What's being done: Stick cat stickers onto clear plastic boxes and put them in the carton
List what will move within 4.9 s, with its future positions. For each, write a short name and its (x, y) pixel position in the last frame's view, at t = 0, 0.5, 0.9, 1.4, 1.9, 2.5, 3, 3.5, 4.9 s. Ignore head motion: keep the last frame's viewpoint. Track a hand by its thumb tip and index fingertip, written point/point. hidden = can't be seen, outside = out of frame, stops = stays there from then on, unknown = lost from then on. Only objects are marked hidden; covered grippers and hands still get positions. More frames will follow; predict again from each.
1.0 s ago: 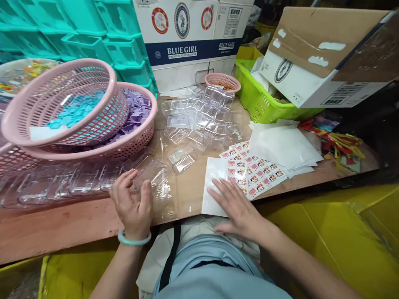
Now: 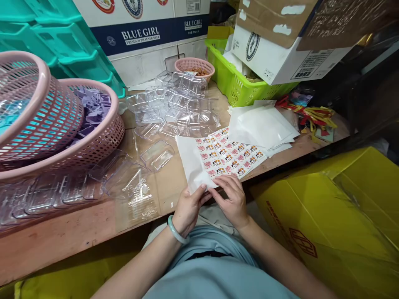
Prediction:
white cat sticker sheet, partly used: (198, 163) (200, 162) (204, 161) (205, 160) (215, 168) stops
clear plastic box: (156, 155) (156, 155) (156, 155) (156, 155) (156, 155) (156, 155) (171, 157) (184, 174) (188, 177)
small cat sticker: hidden hidden hidden (221, 172) (271, 147) (176, 166) (187, 147) (177, 155) (177, 179)
left hand: (207, 183)/(208, 179) (210, 183)/(210, 176) (216, 182)/(216, 177) (220, 182)/(217, 176) (205, 188)/(192, 171) (167, 173)/(174, 172) (157, 165)/(156, 155) (175, 186)/(170, 170) (178, 193)/(172, 173)
right hand: (212, 188)/(212, 182) (219, 186)/(216, 179) (226, 183)/(220, 178) (223, 183)/(218, 178) (276, 147)/(273, 145) (181, 173)/(185, 157) (186, 146)/(190, 150) (178, 156)/(180, 157) (173, 179)/(177, 182)

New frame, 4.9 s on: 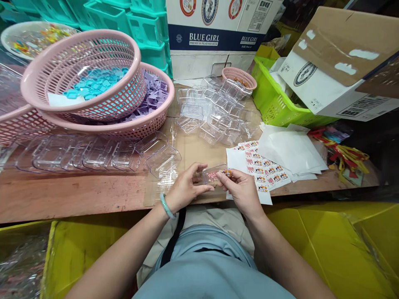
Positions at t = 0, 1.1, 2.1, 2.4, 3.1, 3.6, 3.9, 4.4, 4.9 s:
white cat sticker sheet, partly used: (248, 173) (248, 173) (248, 173) (248, 173) (239, 169) (230, 172) (232, 173) (233, 175) (230, 169)
clear plastic box: (213, 176) (212, 173) outside hidden hidden hidden hidden hidden hidden
small cat sticker: hidden hidden hidden hidden hidden hidden hidden (253, 180) (230, 177)
left hand: (215, 188)/(210, 169) (213, 177)/(208, 170) outside (71, 237)/(50, 228) (242, 189)/(243, 186) (235, 185)/(237, 182) (237, 183)/(237, 180) (239, 183)/(236, 181) (228, 182)/(229, 180)
right hand: (218, 174)/(217, 178) (221, 175)/(218, 174) (93, 281)/(72, 268) (160, 202)/(151, 199) (238, 203)/(237, 187) (241, 191)/(240, 180) (245, 192)/(243, 181) (261, 179)/(258, 178) (233, 185)/(231, 179)

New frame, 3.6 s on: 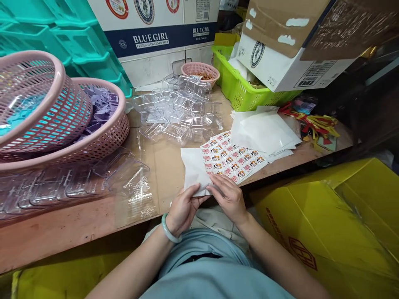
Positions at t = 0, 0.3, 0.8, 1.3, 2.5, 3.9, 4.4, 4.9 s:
clear plastic box: hidden hidden hidden hidden (168, 177) (181, 175) stops
small cat sticker: hidden hidden (221, 173) (189, 178) (161, 167) (171, 176) stops
left hand: (201, 183)/(205, 179) (203, 181)/(206, 177) (205, 181)/(206, 178) (185, 184)/(190, 181) (156, 191)/(148, 172) (168, 192)/(163, 170) (168, 192)/(165, 172) (165, 182)/(164, 174)
right hand: (211, 188)/(207, 176) (215, 188)/(211, 177) (228, 170)/(227, 170) (196, 185)/(187, 181) (156, 169)/(161, 170) (167, 177)/(174, 177) (167, 177)/(172, 178) (176, 174)/(177, 176)

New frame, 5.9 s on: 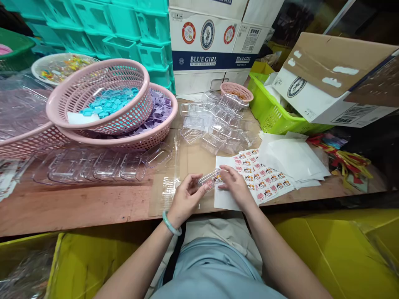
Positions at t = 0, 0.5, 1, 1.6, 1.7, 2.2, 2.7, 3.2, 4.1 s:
white cat sticker sheet, partly used: (233, 181) (233, 181) (226, 185) (222, 183) (224, 185) (215, 175) stops
clear plastic box: (210, 179) (174, 167) stops
clear plastic box: hidden hidden (194, 134) (194, 134) (194, 134) (194, 134) (194, 134) (189, 136) (223, 173)
small cat sticker: (213, 180) (182, 168) hidden hidden hidden hidden hidden hidden hidden
small cat sticker: hidden hidden hidden (240, 183) (241, 185) (272, 176) (227, 171) (226, 165) (249, 155)
left hand: (209, 185)/(204, 177) (183, 178)/(176, 166) (230, 188)/(234, 192) (231, 195)/(232, 190) (231, 195)/(232, 191) (217, 188)/(203, 169) (225, 170)/(226, 173) (189, 124)/(184, 123) (218, 182)/(217, 168)
right hand: (220, 171)/(218, 168) (213, 207)/(211, 187) (248, 218)/(244, 205) (239, 194)/(236, 184) (241, 193)/(235, 185) (270, 173)/(271, 163) (235, 172)/(230, 171) (231, 164)/(228, 165) (235, 177)/(253, 153)

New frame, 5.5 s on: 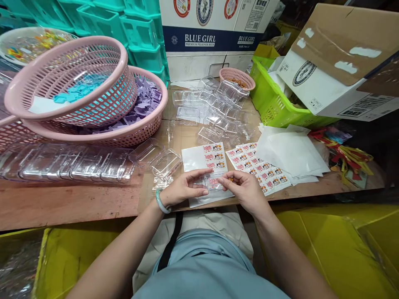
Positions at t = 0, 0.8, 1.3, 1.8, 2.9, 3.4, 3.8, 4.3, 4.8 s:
white cat sticker sheet, partly used: (206, 170) (206, 170) (206, 170) (211, 177) (208, 180) (210, 184) (211, 183) (220, 198) (220, 198)
clear plastic box: (209, 182) (214, 184) (177, 132) (169, 138) stops
small cat sticker: (216, 181) (220, 184) (180, 133) (175, 141) stops
small cat sticker: hidden hidden (218, 165) (218, 165) hidden (233, 175) (285, 156) (217, 166) (251, 154)
left hand: (208, 193)/(213, 171) (216, 188)/(212, 177) (176, 136)/(175, 126) (206, 171)/(195, 147) (221, 176)/(222, 169) (226, 179)/(226, 173) (206, 181)/(191, 161) (211, 165)/(214, 167) (201, 145)/(209, 131)
right hand: (219, 178)/(220, 182) (222, 183)/(232, 168) (192, 174)/(188, 164) (227, 161)/(229, 153) (232, 182)/(231, 168) (234, 177)/(229, 172) (292, 162)/(288, 155) (211, 183)/(226, 157) (251, 159)/(250, 155)

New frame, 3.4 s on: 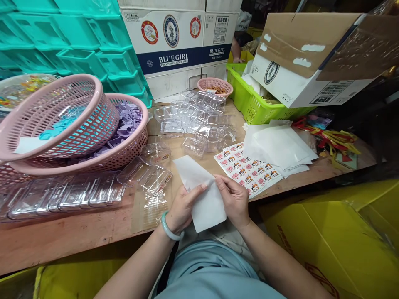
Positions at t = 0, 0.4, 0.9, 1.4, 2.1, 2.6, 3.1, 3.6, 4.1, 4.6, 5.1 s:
white cat sticker sheet, partly used: (201, 191) (202, 190) (213, 205) stops
clear plastic box: (195, 145) (195, 145) (195, 145) (194, 147) (204, 179) (201, 182) (200, 181) (200, 181) (200, 181) (200, 182) (205, 181)
small cat sticker: (218, 179) (261, 152) (200, 173) (232, 156) (221, 144) (209, 178) (208, 179) (206, 178) (206, 178) (204, 182) (207, 182)
left hand: (207, 184)/(209, 178) (190, 190)/(175, 172) (192, 174)/(197, 175) (186, 155)/(191, 140) (192, 182)/(197, 169) (191, 180)/(195, 171) (191, 178)/(194, 172) (190, 177)/(195, 172) (192, 178)/(195, 173) (201, 185)/(197, 175) (202, 185)/(197, 175)
right hand: (217, 181)/(212, 177) (267, 157)/(264, 150) (196, 191)/(207, 163) (232, 160)/(231, 156) (203, 188)/(222, 149) (211, 180)/(213, 183) (207, 179)/(212, 186) (205, 179)/(211, 185) (206, 178)/(212, 184) (212, 178)/(212, 185) (223, 173)/(226, 170)

